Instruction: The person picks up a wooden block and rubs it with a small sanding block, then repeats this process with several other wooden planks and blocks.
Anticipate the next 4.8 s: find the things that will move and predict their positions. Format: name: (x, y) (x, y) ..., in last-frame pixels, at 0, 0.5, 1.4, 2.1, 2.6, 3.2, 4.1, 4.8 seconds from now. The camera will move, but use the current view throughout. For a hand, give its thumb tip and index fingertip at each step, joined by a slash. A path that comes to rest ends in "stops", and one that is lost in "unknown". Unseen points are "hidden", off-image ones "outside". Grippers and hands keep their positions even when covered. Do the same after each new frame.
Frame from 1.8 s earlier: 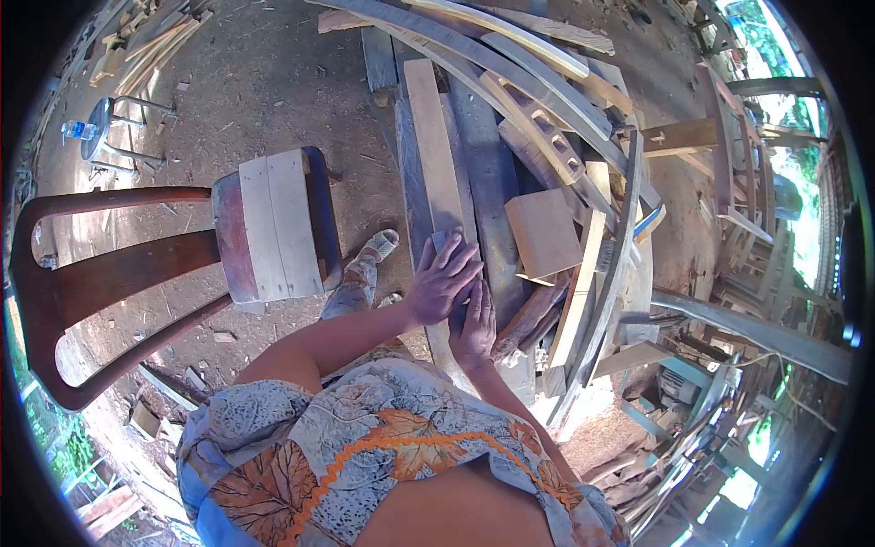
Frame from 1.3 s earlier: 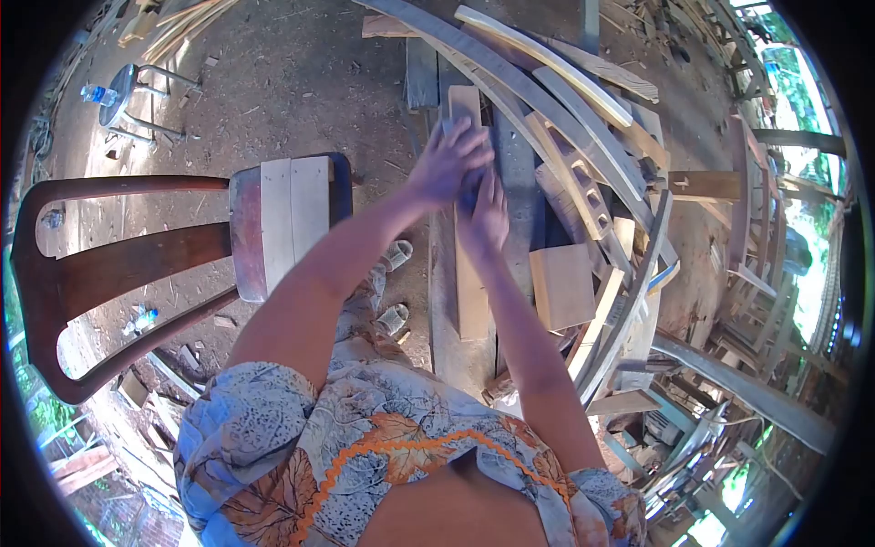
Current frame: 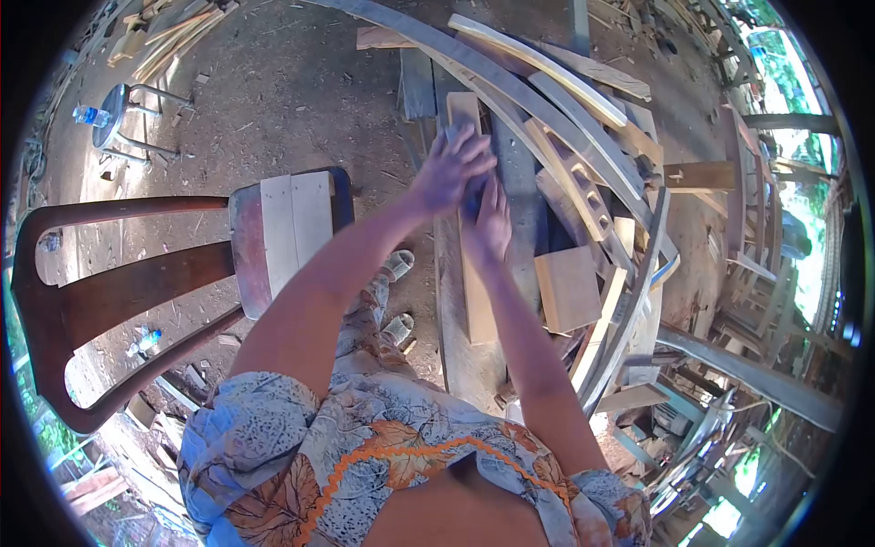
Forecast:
small sanding block: (469, 175) (471, 188) (465, 166) (471, 296) (474, 243) (466, 183) (469, 177) (473, 303)
left hand: (482, 182)/(492, 159) (483, 197)/(493, 177) (482, 176)/(492, 153) (488, 306)/(498, 282) (485, 252)/(499, 227) (485, 186)/(498, 165) (482, 177)/(497, 159) (485, 305)/(497, 283)
right hand: (463, 199)/(494, 173) (465, 214)/(494, 191) (461, 193)/(490, 165) (469, 321)/(497, 297) (467, 271)/(498, 244) (469, 207)/(496, 182) (469, 197)/(497, 173) (471, 329)/(498, 303)

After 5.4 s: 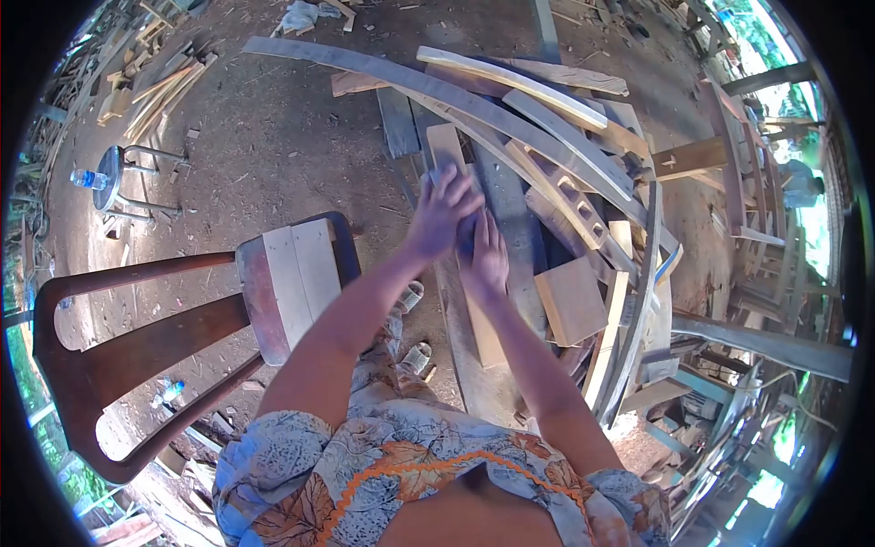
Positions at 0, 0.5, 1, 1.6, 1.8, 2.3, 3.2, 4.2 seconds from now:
small sanding block: (458, 213) (460, 225) (482, 348) (450, 167) (455, 194) (486, 344) (455, 212) (502, 388)
left hand: (471, 217)/(479, 196) (477, 228)/(483, 207) (498, 355)/(507, 334) (465, 170)/(472, 150) (472, 197)/(480, 176) (500, 356)/(510, 335) (470, 213)/(476, 192) (490, 287)/(465, 245)
right hand: (459, 240)/(483, 208) (464, 249)/(485, 220) (484, 372)/(508, 348) (453, 190)/(473, 161) (459, 220)/(481, 190) (485, 371)/(510, 348) (458, 236)/(480, 205) (493, 412)/(521, 390)

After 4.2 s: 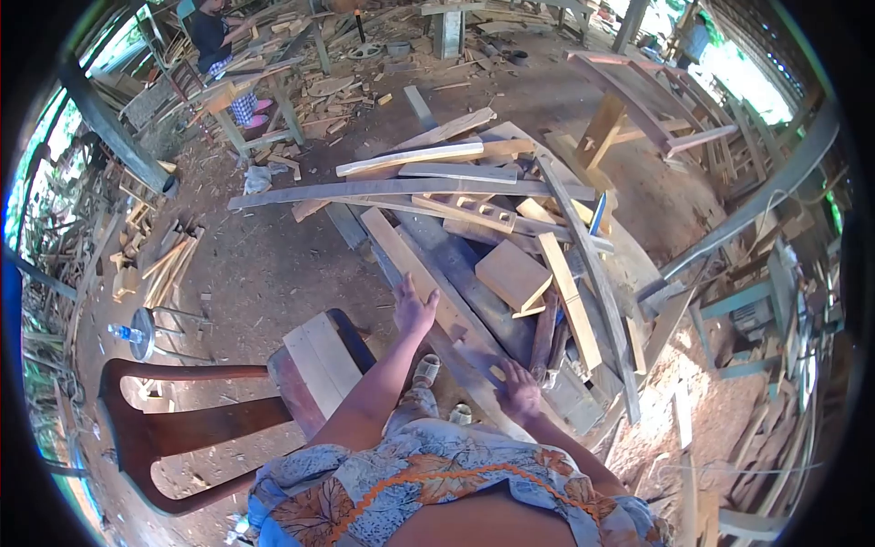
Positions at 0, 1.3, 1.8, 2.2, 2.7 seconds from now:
small sanding block: (489, 366) (515, 367) stops
left hand: (438, 292)/(407, 272) (438, 287)/(411, 277) (447, 278)/(399, 267) (439, 276)/(417, 268) (420, 294)/(403, 279)
right hand: (495, 393)/(504, 359) (515, 402)/(529, 370) stops

